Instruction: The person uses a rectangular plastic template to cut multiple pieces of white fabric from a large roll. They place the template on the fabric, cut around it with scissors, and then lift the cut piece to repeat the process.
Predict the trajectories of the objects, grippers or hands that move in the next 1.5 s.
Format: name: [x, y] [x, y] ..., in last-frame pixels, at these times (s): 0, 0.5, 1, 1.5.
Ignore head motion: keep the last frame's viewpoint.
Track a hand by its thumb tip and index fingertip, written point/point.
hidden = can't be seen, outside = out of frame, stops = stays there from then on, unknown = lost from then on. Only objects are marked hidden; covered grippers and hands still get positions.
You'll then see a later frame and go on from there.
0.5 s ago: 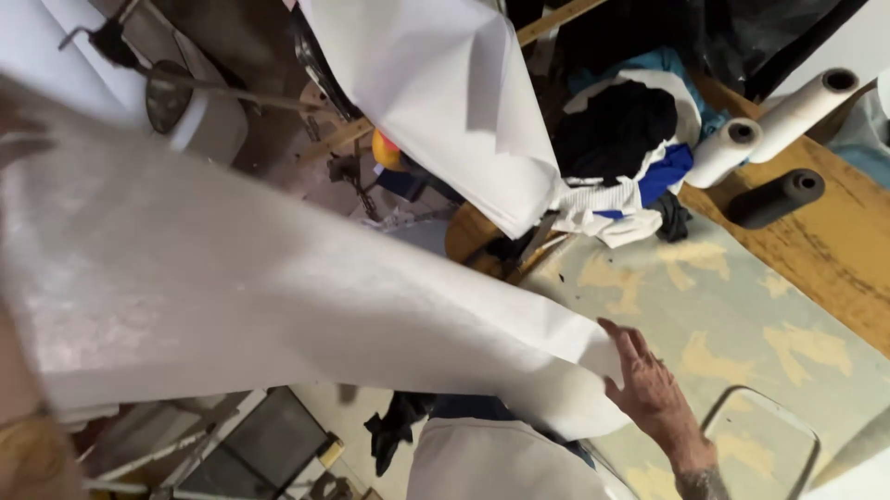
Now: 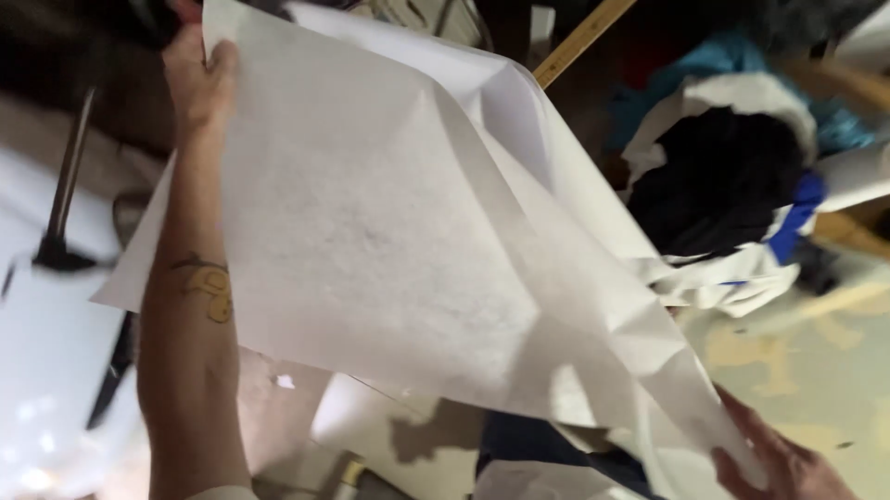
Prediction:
cut piece of white fabric: [396, 243] [388, 133] [397, 136] [479, 148]
right hand: [715, 457]/[717, 380] [551, 214]/[546, 210] [581, 134]/[575, 129] [636, 242]/[667, 221]

